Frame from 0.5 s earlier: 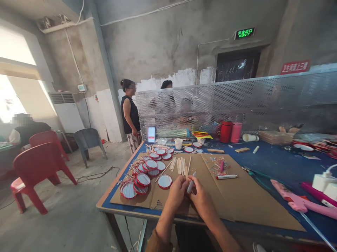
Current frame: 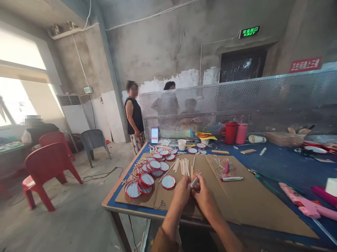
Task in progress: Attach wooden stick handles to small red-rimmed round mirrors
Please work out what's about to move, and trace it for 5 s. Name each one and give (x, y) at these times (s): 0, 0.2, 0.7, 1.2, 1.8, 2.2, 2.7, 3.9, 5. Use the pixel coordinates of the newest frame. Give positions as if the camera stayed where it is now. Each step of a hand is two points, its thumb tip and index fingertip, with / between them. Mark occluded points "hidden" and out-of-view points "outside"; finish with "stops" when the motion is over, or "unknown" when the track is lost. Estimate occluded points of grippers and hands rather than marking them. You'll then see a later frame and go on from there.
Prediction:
white glue tube: (194, 183) (195, 177) (197, 178) (197, 179) (196, 179) (209, 178) (243, 181) (240, 179) (240, 179)
pink pen-shaped tool: (227, 167) (227, 167) (227, 167) (227, 167) (227, 167) (227, 167) (227, 167) (212, 185) (210, 184)
flat wooden stick: (192, 173) (191, 169) (193, 170) (193, 170) (192, 170) hidden hidden (198, 191) (199, 189)
right hand: (193, 188)/(193, 174) (193, 182)/(196, 172) (194, 184)/(196, 173) (194, 184)/(197, 173) (194, 184)/(197, 172) (206, 181)/(207, 171) (248, 176)/(243, 173) (205, 180)/(204, 178) (203, 179)/(202, 178)

